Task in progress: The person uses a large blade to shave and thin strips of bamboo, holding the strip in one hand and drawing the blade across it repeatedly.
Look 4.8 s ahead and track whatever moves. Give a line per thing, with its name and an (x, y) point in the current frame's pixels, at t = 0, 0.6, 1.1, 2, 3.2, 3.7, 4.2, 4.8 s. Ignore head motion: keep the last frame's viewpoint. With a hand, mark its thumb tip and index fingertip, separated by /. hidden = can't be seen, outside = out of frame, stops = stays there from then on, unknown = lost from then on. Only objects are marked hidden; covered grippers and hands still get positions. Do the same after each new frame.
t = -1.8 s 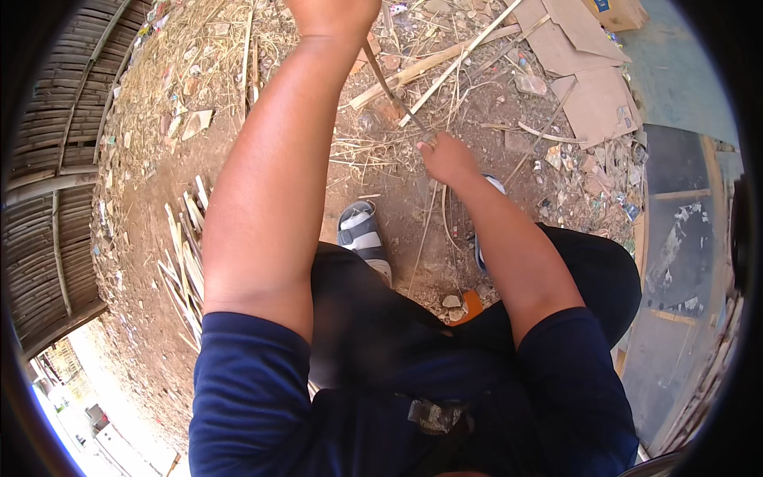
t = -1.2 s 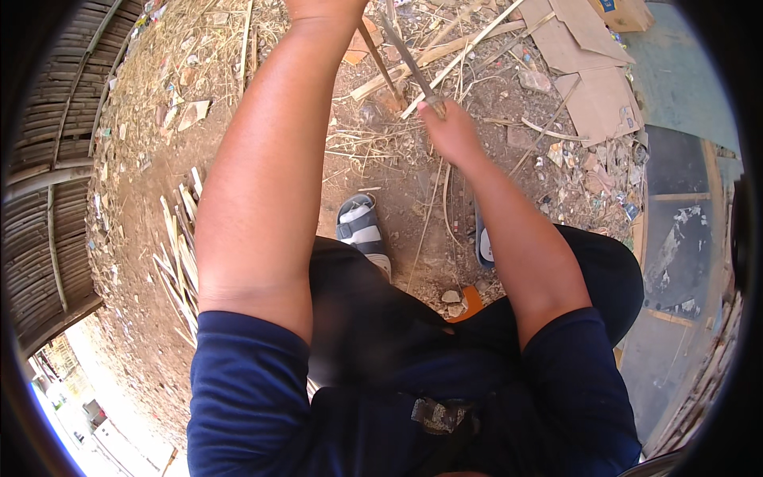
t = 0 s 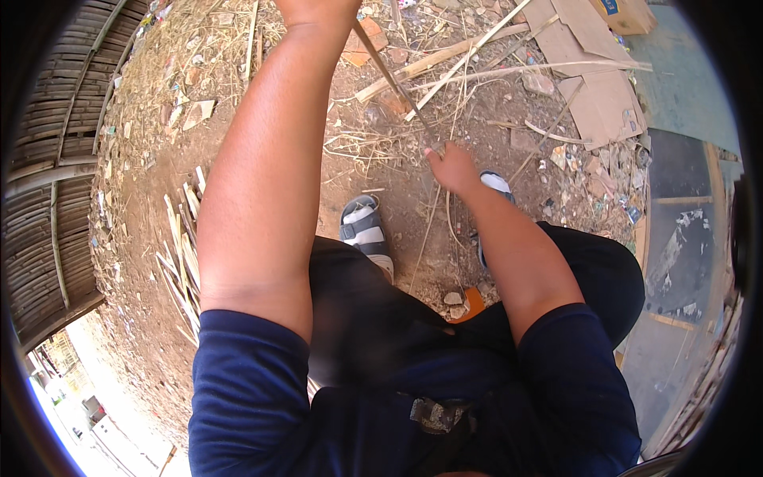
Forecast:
machete with wooden handle: (421, 118) (430, 77) (430, 93) (426, 116) (427, 113) (423, 136) (421, 100) (413, 108)
right hand: (426, 143)/(444, 143) (429, 128)/(444, 129) (436, 139)/(449, 135) (424, 139)/(428, 150) (425, 138)/(428, 144) (430, 162)/(438, 150) (431, 147)/(436, 138) (427, 156)/(433, 147)

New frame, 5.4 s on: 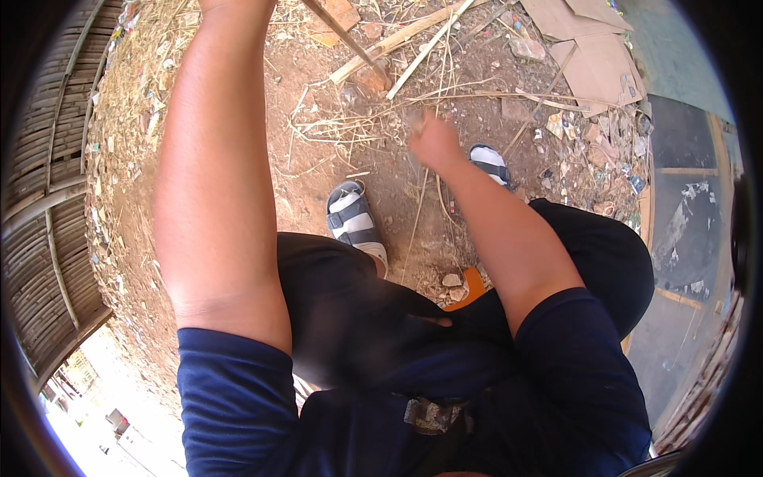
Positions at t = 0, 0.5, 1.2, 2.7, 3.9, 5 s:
machete with wooden handle: (402, 98) (403, 105) (423, 50) (418, 99) (422, 55) hidden
long bamboo strip: (320, 11) (314, 10) (321, 18) (325, 13) (253, 19) (215, 271)
right hand: (413, 132)/(420, 117) (422, 139)/(431, 132) (415, 98)/(425, 86) (422, 144)/(427, 139) (406, 106)/(415, 99) unknown

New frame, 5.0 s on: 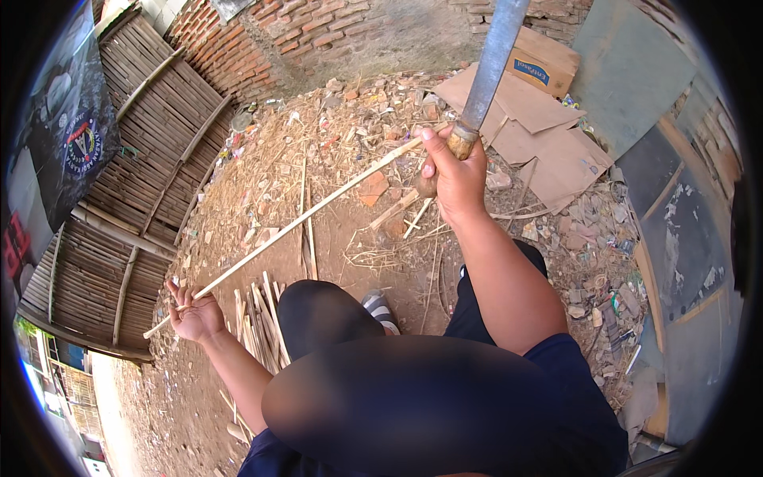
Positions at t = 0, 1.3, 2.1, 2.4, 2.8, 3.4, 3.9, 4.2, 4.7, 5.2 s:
machete with wooden handle: (486, 81) (518, 105) (376, 140) (364, 161) (356, 155) (373, 114) (435, 112) (482, 65) (338, 183) (339, 194)
long bamboo strip: (304, 216) (330, 195) (295, 202) (292, 220) (275, 201) (323, 135) (404, 125) (345, 123) (379, 151) (385, 142)
left hand: (169, 303)/(167, 278) (172, 286)/(178, 263) (189, 245)/(208, 221) (210, 232)/(233, 211) (230, 206)/(256, 180) (285, 182)/(304, 169) (380, 206)/(367, 190) (321, 195)/(315, 190) (330, 213)/(328, 202) (320, 210)/(315, 194)
right hand: (425, 132)/(441, 138) (476, 124)/(489, 123) (397, 185)/(409, 172) (392, 196)/(403, 176) (390, 214)/(390, 198) (378, 177)/(386, 168) (397, 120)/(409, 117) (448, 115)/(465, 112) (398, 198)/(397, 175) (403, 200)/(400, 182)

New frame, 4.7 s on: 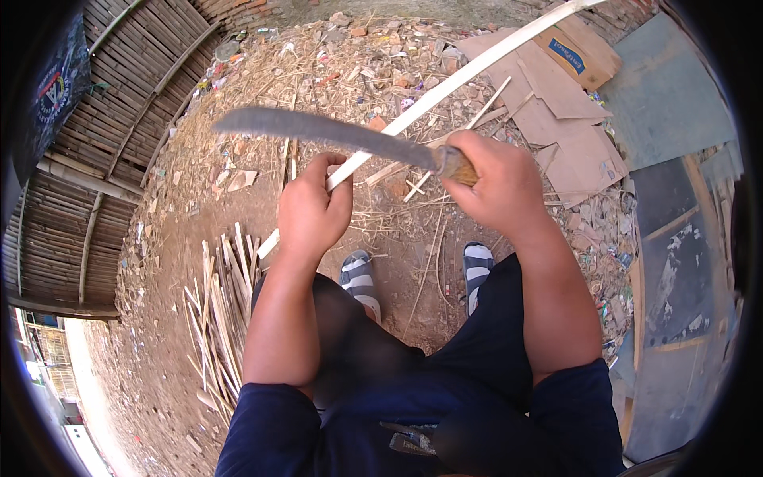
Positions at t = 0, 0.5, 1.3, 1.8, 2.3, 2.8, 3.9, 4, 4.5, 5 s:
machete with wooden handle: (364, 140) (361, 155) (426, 76) (389, 137) (435, 80) (434, 76) (392, 126) (413, 102) (430, 90) (412, 106)
long bamboo strip: (423, 104) (433, 94) (426, 56) (436, 71) (425, 56) (441, 57) (485, 97) (471, 92) (453, 88) (464, 87)
left hand: (342, 178)/(339, 160) (328, 172)/(322, 148) (285, 166)/(275, 140) (286, 164)/(277, 147) (303, 157)/(284, 153) (305, 159)/(273, 146) (345, 177)/(326, 159) (343, 175)/(322, 157) (340, 173)/(319, 158) (329, 170)/(309, 154)
right hand: (447, 175)/(454, 145) (449, 178)/(453, 154) (489, 142)/(508, 133) (463, 166)/(485, 155) (492, 149)/(508, 127) (492, 145)/(510, 131) (478, 162)/(492, 144) (488, 153)/(504, 136) (489, 148)/(504, 135) (488, 158)/(503, 141)

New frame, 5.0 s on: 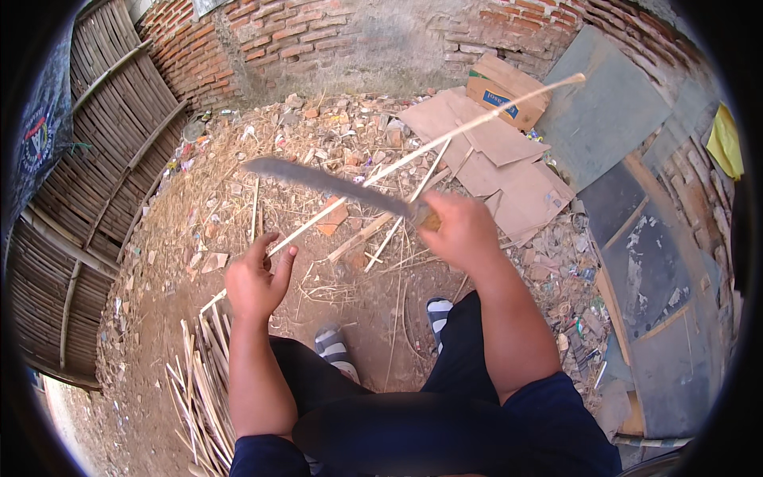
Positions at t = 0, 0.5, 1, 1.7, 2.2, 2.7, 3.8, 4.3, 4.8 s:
machete with wooden handle: (352, 191) (351, 200) (366, 183) (388, 154) (395, 154) (369, 182) (356, 191) (355, 191) (377, 170)
long bamboo strip: (395, 166) (392, 175) (383, 176) (371, 175) (373, 174) (378, 183) (384, 172) (384, 172) (378, 169)
left hand: (291, 251)/(274, 238) (298, 248)/(278, 238) (293, 247)/(275, 239) (284, 246)/(268, 241) stops
right hand: (420, 223)/(430, 206) (415, 231)/(422, 214) (422, 224)/(431, 205) (430, 210)/(445, 198) (431, 206)/(443, 192) (428, 216)/(435, 201) (424, 226)/(428, 206) (425, 225)/(429, 209) (433, 214)/(444, 197)

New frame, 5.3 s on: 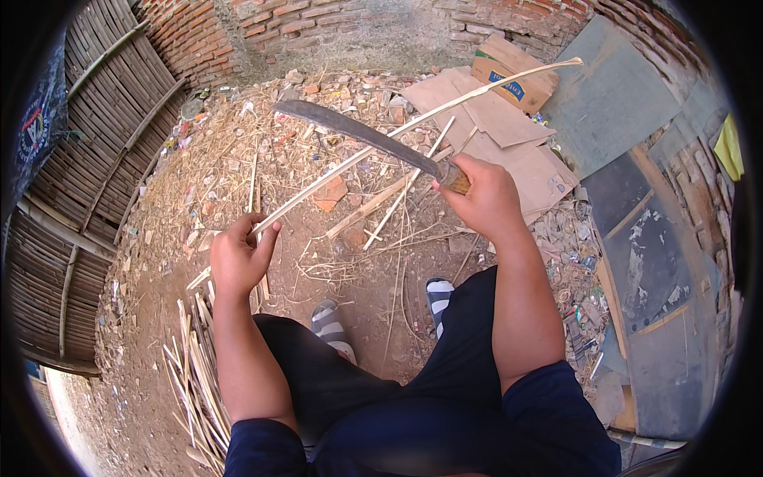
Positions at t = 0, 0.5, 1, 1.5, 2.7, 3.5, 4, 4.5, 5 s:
machete with wooden handle: (381, 141) (410, 116) (441, 100) (399, 125) (392, 125) (400, 119) (377, 136) (357, 171) (343, 192)
long bamboo strip: (380, 143) (373, 133) (377, 129) (390, 142) (379, 134) (384, 133) (369, 129) (380, 133) (388, 126)
right hand: (439, 188)/(451, 169) (453, 174)/(466, 163) (467, 164)/(480, 153) (452, 176)/(461, 161) (455, 170)/(464, 156) (446, 177)/(455, 160) (434, 189)/(443, 172) (421, 199)/(429, 183) (417, 203)/(427, 192)

